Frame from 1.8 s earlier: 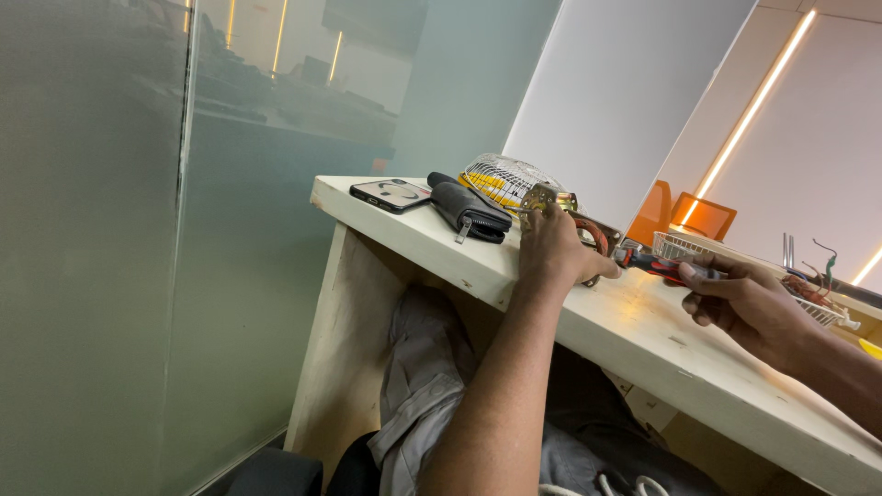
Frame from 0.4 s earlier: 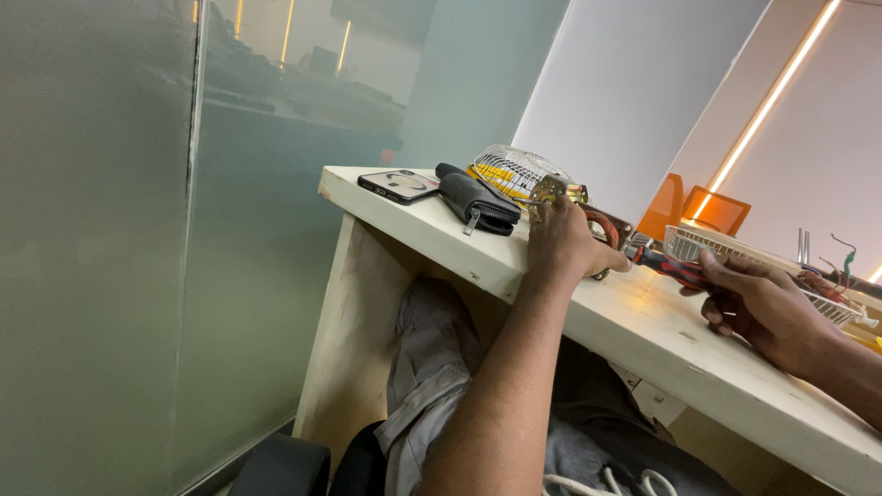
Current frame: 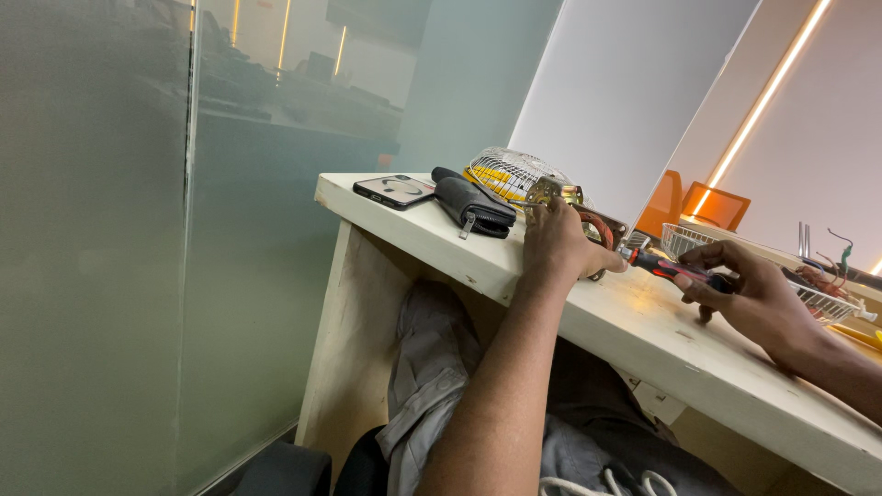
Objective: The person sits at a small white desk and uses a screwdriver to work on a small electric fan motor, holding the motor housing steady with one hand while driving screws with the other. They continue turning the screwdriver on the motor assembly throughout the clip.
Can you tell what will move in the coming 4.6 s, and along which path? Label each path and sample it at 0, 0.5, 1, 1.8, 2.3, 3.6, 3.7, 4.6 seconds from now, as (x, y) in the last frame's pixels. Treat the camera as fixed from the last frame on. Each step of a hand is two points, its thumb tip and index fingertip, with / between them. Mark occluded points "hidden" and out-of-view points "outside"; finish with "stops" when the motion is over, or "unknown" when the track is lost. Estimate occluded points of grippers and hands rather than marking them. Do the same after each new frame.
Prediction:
right hand: (673, 278)/(678, 262) (656, 289)/(672, 253) (657, 280)/(669, 269) (653, 289)/(677, 258) (648, 290)/(677, 262) (650, 290)/(665, 259) (648, 287)/(665, 261) (653, 285)/(660, 270)

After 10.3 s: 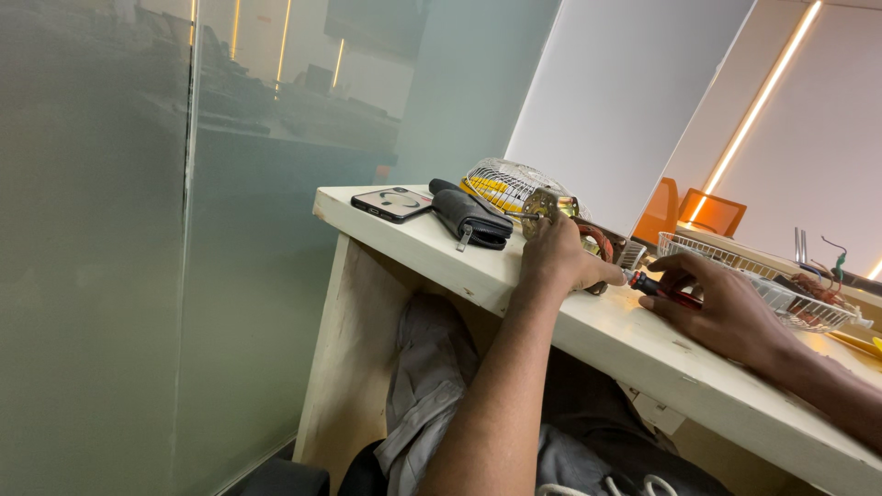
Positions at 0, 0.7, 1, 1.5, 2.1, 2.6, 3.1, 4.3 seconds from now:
red and black screwdriver: (645, 284) (644, 283) (645, 282) (648, 282) (669, 265) (666, 264) (656, 271) (657, 286)
left hand: (621, 284)/(564, 225) (620, 285)/(562, 224) (620, 283)/(563, 223) (617, 290)/(564, 225) (607, 216)/(595, 237) (575, 183)/(596, 213) (599, 199)/(552, 219) (638, 267)/(553, 212)
right hand: (645, 304)/(660, 276) (649, 294)/(657, 274) (649, 295)/(651, 271) (646, 301)/(652, 281) (673, 282)/(679, 264) (670, 280)/(674, 258) (661, 280)/(665, 277) (646, 304)/(661, 285)

